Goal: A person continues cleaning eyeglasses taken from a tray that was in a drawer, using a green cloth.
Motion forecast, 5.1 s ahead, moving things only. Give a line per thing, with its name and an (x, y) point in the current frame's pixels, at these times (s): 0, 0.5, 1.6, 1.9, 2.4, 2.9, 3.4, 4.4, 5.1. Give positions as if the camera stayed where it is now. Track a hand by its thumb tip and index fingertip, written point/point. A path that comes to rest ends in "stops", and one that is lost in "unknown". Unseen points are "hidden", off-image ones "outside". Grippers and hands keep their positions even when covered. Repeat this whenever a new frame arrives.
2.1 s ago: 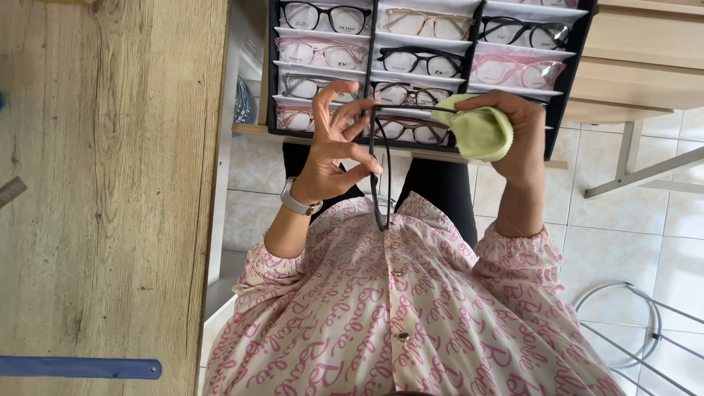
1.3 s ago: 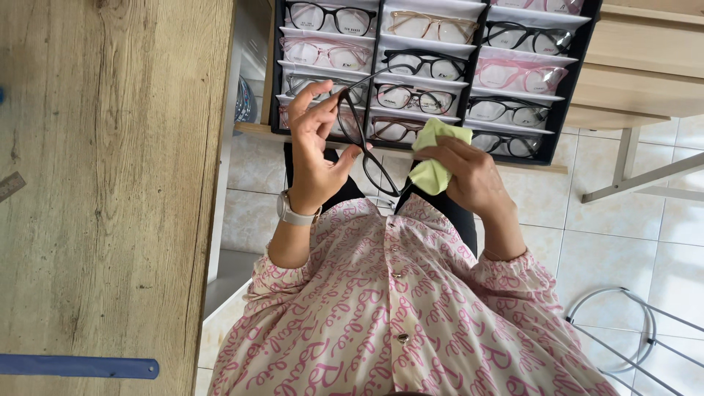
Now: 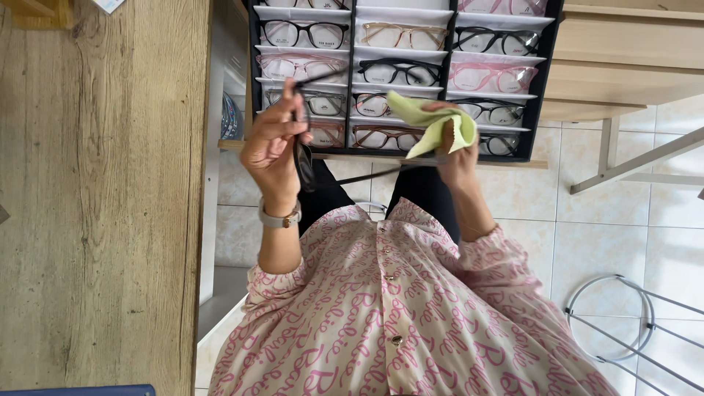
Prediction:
green cleaning cloth: (433, 123) (425, 94) (408, 148) (416, 148) (396, 178) (399, 151) (404, 158) (404, 128) (454, 102)
black-framed eyeglasses: (303, 143) (348, 151) (391, 157) (399, 152) (378, 126) (375, 124) (369, 134) (388, 124) (386, 170)
left hand: (309, 127)/(304, 128) (361, 152)/(352, 150) (394, 163)/(385, 167) (394, 161)/(402, 171) (376, 138)/(400, 132) (373, 133)/(393, 122) (378, 142)/(394, 129) (376, 144)/(392, 140) (385, 171)/(378, 172)
right hand: (453, 116)/(428, 115) (459, 87)/(436, 84) (406, 147)/(449, 79) (408, 146)/(427, 113) (382, 153)/(396, 108) (381, 141)/(403, 88) (402, 145)/(407, 115) (401, 105)/(421, 52) (476, 84)/(456, 51)

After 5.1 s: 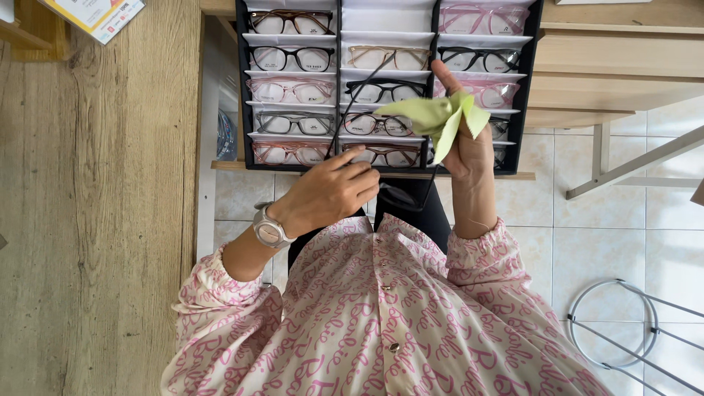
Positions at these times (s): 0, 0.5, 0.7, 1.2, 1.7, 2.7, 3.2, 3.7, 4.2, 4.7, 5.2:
green cleaning cloth: (440, 118) (374, 150) (434, 95) (421, 151) (445, 141) (445, 128) (407, 163) (441, 117) (398, 157) (360, 132) (382, 147)
black-framed eyeglasses: (376, 185) (396, 215) (390, 216) (368, 173) (394, 24) (388, 26) stops
brown-framed eyeglasses: hidden hidden outside outside outside outside (377, 139) (370, 182) (350, 157) (377, 159) (371, 166)
left hand: (375, 186)/(368, 187) (398, 219)/(399, 212) (390, 221)/(390, 217) (370, 177)/(365, 174) (383, 23)/(385, 13) outside (385, 144)/(388, 148) (371, 173)/(357, 150) (346, 150)/(311, 119) (404, 180)/(381, 136) (387, 153)/(335, 127)
right hand: (460, 100)/(440, 69) (374, 137)/(360, 157) (446, 106)/(438, 93) (434, 149)/(418, 138) (455, 144)/(452, 130) (464, 137)/(467, 111) (398, 157)/(396, 155) (445, 114)/(439, 110) (401, 169)/(388, 164) (374, 132)/(373, 151) (390, 175)/(378, 151)

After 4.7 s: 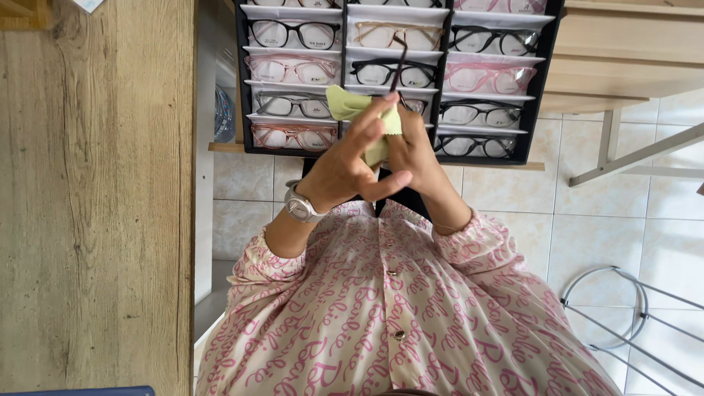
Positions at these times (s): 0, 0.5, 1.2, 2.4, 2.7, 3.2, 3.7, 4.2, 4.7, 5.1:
green cleaning cloth: (366, 119) (389, 135) (443, 139) (434, 107) (408, 148) (412, 157) (431, 142) (391, 163) (384, 173) (388, 174)
brown-framed eyeglasses: (384, 148) (378, 155) (315, 139) (373, 132) (391, 148) (397, 160) (399, 155) (359, 139) stops
left hand: (411, 172)/(391, 125) (396, 144)/(343, 115) (323, 125)/(317, 124) (379, 160)/(367, 161) (383, 171)/(390, 145) (389, 175)/(392, 150) (394, 173)/(408, 177) (362, 153)/(380, 143) (354, 152)/(371, 141) (358, 152)/(376, 147)
right hand: (381, 119)/(379, 138) (397, 165)/(385, 139) (457, 131)/(444, 132) (471, 112)/(424, 85) (410, 124)/(478, 66) (406, 157)/(453, 79) (434, 137)/(436, 110) (390, 154)/(395, 123) (362, 177)/(379, 125) (392, 161)/(393, 130)

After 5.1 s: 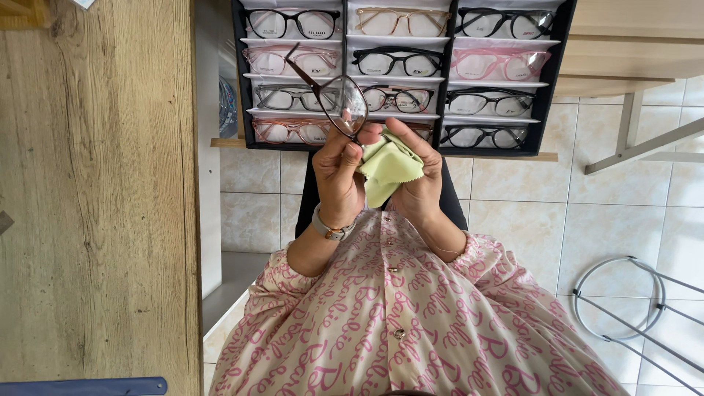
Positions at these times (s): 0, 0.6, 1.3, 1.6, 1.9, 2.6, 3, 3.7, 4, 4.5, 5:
green cleaning cloth: (388, 166) (375, 166) (392, 135) (380, 156) (403, 137) (401, 152) (405, 142) (422, 119) (439, 117) (436, 134) (532, 111)
brown-framed eyeglasses: (352, 130) (305, 137) (357, 143) (365, 145) (350, 145) (370, 141) (371, 133) (384, 114) outside outside hidden
left hand: (355, 145)/(373, 138) (286, 144)/(307, 143) (346, 156)/(361, 166) (347, 155)/(362, 169) (346, 144)/(341, 158) (380, 148)/(365, 151) (378, 152)/(370, 150) (365, 116)/(362, 118) outside outside unknown
right hand: (391, 152)/(392, 120) (371, 173)/(377, 133) (382, 121)/(370, 80) (342, 149)/(335, 111) (394, 130)/(381, 96) (425, 153)/(398, 133) (426, 136)/(403, 123) (415, 121)/(409, 100) (434, 123)/(453, 80) (440, 135)/(435, 111) (581, 139)/(561, 78)

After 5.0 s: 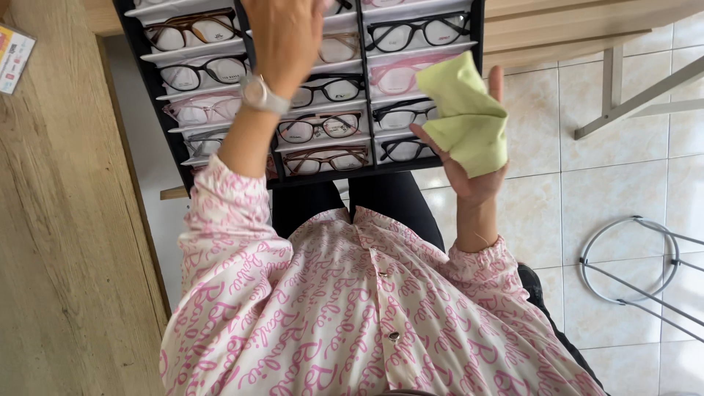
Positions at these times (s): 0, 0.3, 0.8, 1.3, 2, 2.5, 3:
green cleaning cloth: (466, 114) (512, 111) (491, 140) (401, 180) (422, 126) (363, 164) (395, 145)
black-framed eyeglasses: (409, 148) (442, 141) (430, 164) (356, 183) (304, 212) (285, 203) (270, 194)
right hand: (508, 144)/(497, 71) (560, 124)/(550, 87) (498, 140)/(491, 117) (394, 180)/(394, 168) (409, 121)/(410, 106) (367, 180)/(354, 176) (401, 138)/(371, 106)

